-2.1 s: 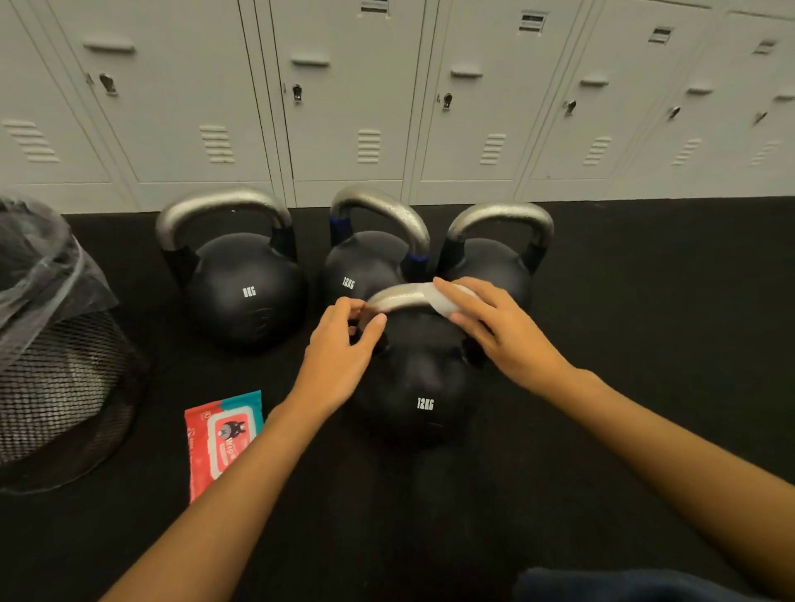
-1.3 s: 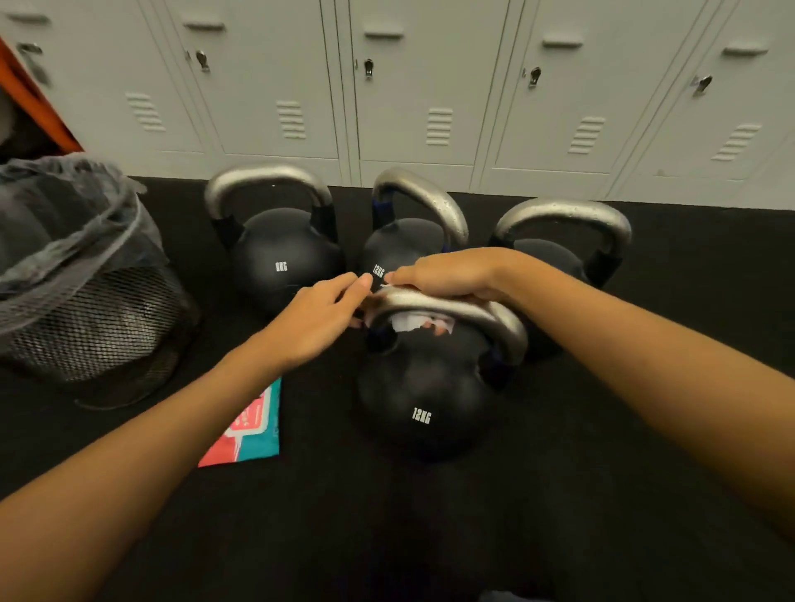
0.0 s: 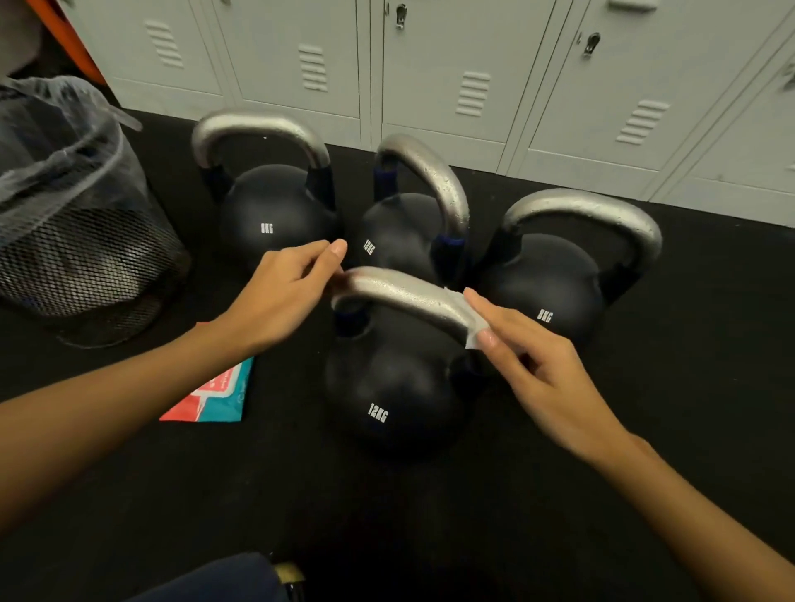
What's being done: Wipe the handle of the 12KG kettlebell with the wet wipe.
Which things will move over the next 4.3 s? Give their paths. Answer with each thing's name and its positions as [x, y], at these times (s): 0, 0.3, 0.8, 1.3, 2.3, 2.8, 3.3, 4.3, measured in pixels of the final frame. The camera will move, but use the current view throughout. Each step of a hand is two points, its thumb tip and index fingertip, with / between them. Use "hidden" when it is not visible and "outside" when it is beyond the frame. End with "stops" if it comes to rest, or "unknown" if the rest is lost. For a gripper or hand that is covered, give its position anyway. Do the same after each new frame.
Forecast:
white wet wipe: [470, 320] [416, 304] [460, 303] [373, 315] [373, 314] [413, 271] [379, 280] [506, 349]
left hand: [341, 242]/[343, 280] [339, 228]/[350, 266] [449, 305]/[454, 287] [365, 259]/[369, 289] [349, 270]/[358, 289] [386, 271]/[398, 279] [352, 247]/[380, 273] [494, 334]/[492, 305]
right hand: [479, 338]/[460, 292] [425, 328]/[405, 273] [465, 348]/[489, 275] [490, 314]/[451, 321] [494, 316]/[453, 325] [493, 317]/[456, 319] [493, 315]/[451, 321] [524, 295]/[488, 288]

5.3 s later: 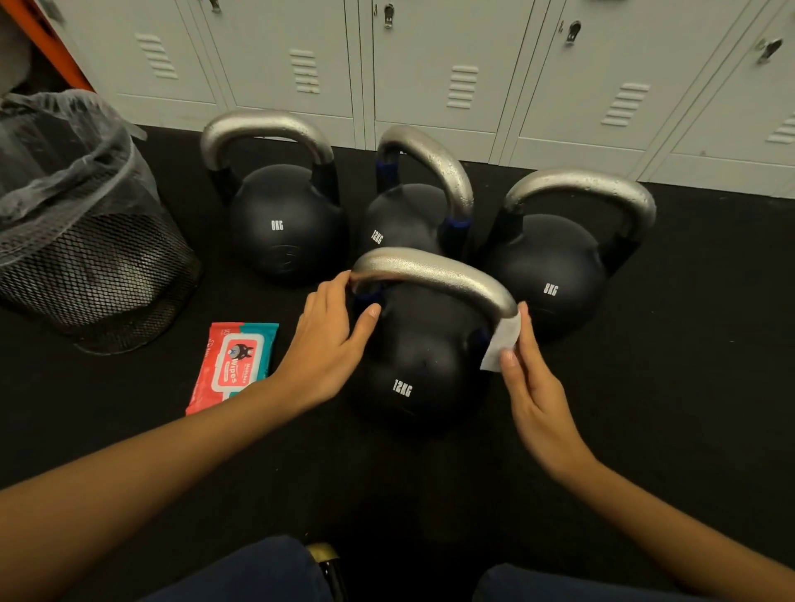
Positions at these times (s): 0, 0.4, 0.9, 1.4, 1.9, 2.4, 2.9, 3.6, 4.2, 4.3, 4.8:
white wet wipe: [502, 341] [506, 315] [472, 331] [511, 329] [500, 356] [417, 272] [398, 302] [377, 334] [374, 314] [367, 326] [372, 313]
left hand: [375, 304]/[354, 267] [374, 304]/[357, 269] [374, 305]/[359, 273] [377, 302]/[362, 272] [372, 310]/[359, 271] [337, 304]/[362, 279] [282, 187]/[309, 193] [328, 271]/[349, 270] [321, 286]/[348, 280] stops
right hand: [502, 355]/[516, 304] [509, 318]/[492, 281] [512, 287]/[463, 314] [523, 333]/[511, 299] [517, 351]/[500, 323] [413, 243]/[455, 281] [337, 293]/[337, 276] [369, 387]/[367, 336] [349, 319]/[375, 278] [344, 335]/[378, 280] [368, 314]/[384, 272]

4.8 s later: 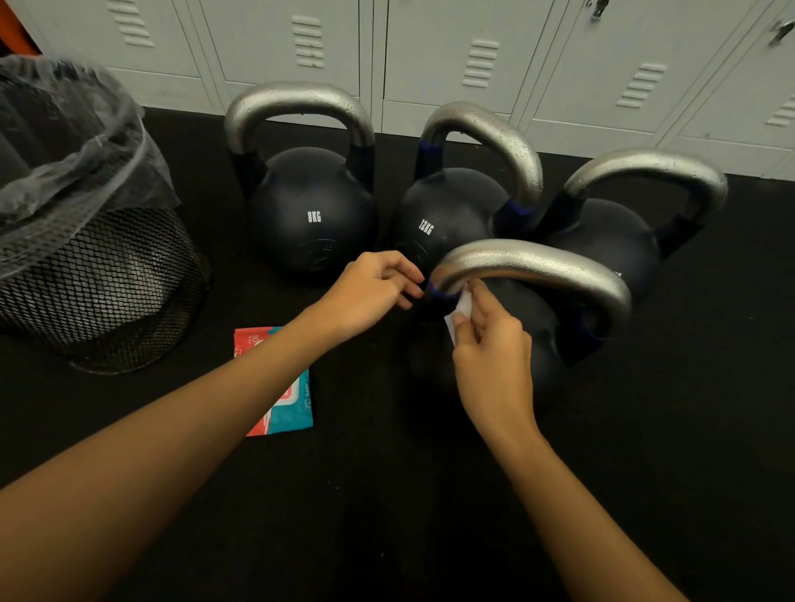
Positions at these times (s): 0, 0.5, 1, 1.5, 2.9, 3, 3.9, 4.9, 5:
white wet wipe: [460, 313] [480, 302] [452, 320] [573, 216] [508, 290] [526, 293] [530, 292] [609, 338] [592, 355]
left hand: [396, 284]/[424, 277] [404, 277]/[434, 270] [413, 280]/[437, 268] [530, 230]/[527, 223] [425, 255]/[446, 258] [423, 260]/[443, 258] [442, 292]/[451, 264] [447, 296]/[450, 261] [448, 297]/[452, 261]
right hand: [458, 315]/[468, 267] [483, 292]/[480, 264] [461, 313]/[476, 279] [585, 196]/[592, 137] [444, 215]/[456, 247] [473, 224]/[477, 265] [494, 192]/[478, 246] [636, 334]/[597, 313] [625, 343]/[588, 327]

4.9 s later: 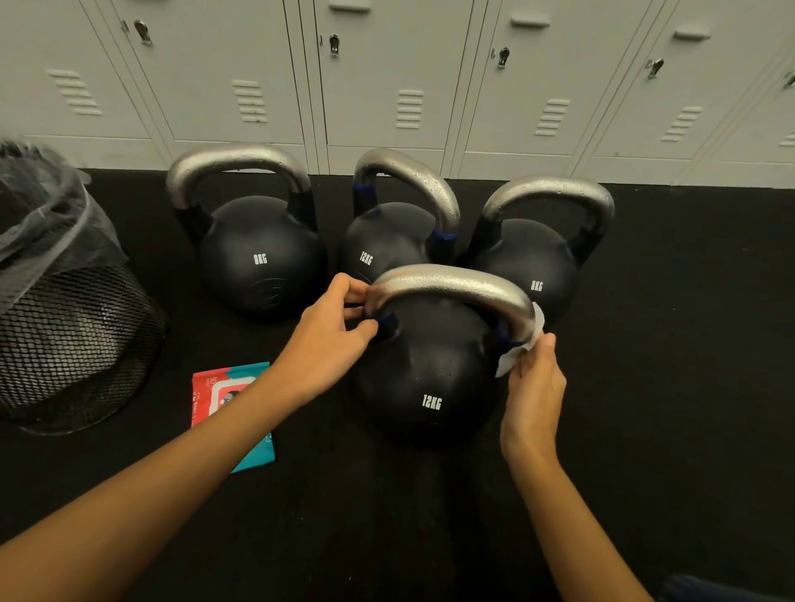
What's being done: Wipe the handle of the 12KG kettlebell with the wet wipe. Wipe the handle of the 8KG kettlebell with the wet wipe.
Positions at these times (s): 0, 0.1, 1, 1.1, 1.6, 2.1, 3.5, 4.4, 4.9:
white wet wipe: [524, 340] [512, 357] [613, 136] [632, 138] [607, 234] [604, 207] [613, 218] [585, 218] [590, 220]
left hand: [376, 319]/[377, 288] [378, 320]/[378, 288] [439, 165]/[450, 173] [479, 162]/[484, 164] [521, 196]/[513, 159] [504, 210]/[496, 181] [502, 214]/[493, 204] [506, 211]/[498, 202] [505, 214]/[496, 194]
right hand: [543, 334]/[513, 319] [537, 343]/[506, 333] [645, 109]/[635, 113] [662, 113]/[649, 119] [609, 223]/[594, 222] [630, 206]/[601, 198] [628, 204]/[587, 199] [614, 204]/[587, 199] [623, 198]/[581, 208]

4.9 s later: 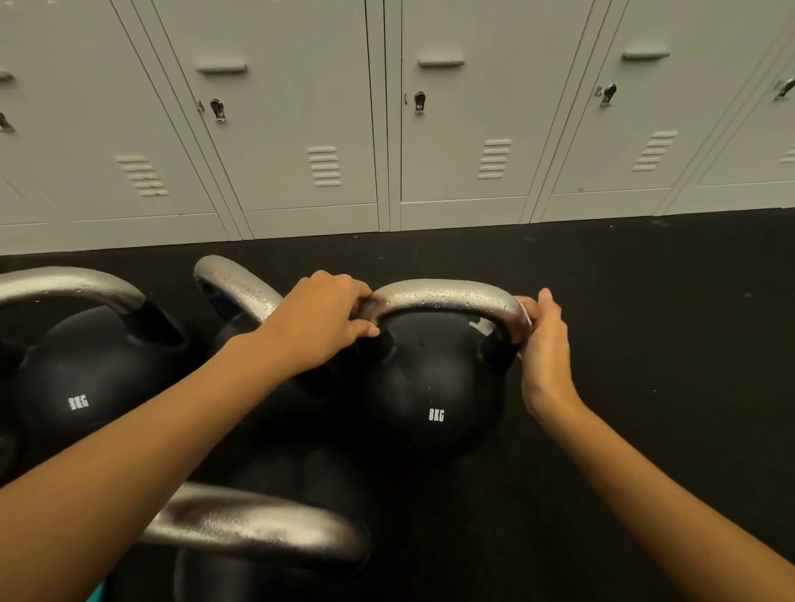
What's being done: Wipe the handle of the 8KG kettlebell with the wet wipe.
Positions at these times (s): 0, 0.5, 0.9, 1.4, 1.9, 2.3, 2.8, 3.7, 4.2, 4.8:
white wet wipe: [502, 323] [506, 298] [496, 288] [510, 302] [477, 290] [485, 320] [477, 328] [502, 316] [496, 298] [456, 293]
left hand: [380, 329]/[377, 295] [405, 344]/[378, 274] [401, 353]/[386, 273] [388, 340]/[388, 271] [388, 341]/[390, 273] [387, 340]/[389, 273] [388, 336]/[390, 271] [411, 329]/[386, 271] [411, 330]/[382, 266] [404, 332]/[384, 266]
right hand: [543, 293]/[489, 308] [524, 272]/[478, 283] [513, 293]/[492, 280] [519, 291]/[486, 278] [489, 275]/[461, 273] [503, 284]/[473, 292] [474, 251]/[459, 312] [495, 280]/[485, 275] [499, 295]/[494, 273] [467, 274]/[448, 292]

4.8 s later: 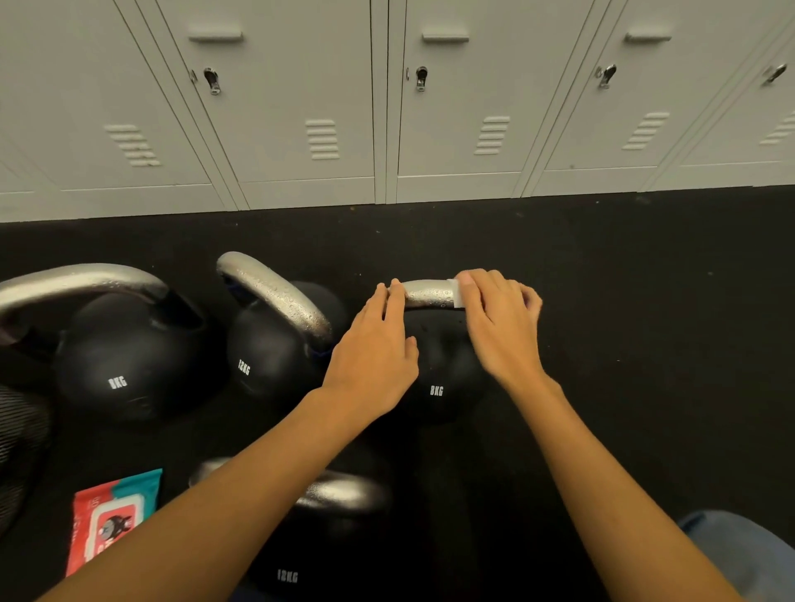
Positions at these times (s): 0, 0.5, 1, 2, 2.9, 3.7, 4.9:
white wet wipe: [458, 293] [479, 318] [512, 322] [469, 294] [452, 297] [464, 287] [433, 295]
left hand: [414, 329]/[396, 269] [412, 332]/[396, 270] [404, 325]/[400, 273] [399, 296]/[403, 283] [381, 301]/[400, 289] [380, 306]/[397, 290] [377, 309]/[394, 286]
right hand: [469, 278]/[451, 290] [478, 276]/[475, 306] [516, 305]/[488, 302] [468, 314]/[480, 278] [462, 312]/[458, 278] [477, 276]/[476, 307] [447, 311]/[435, 277]

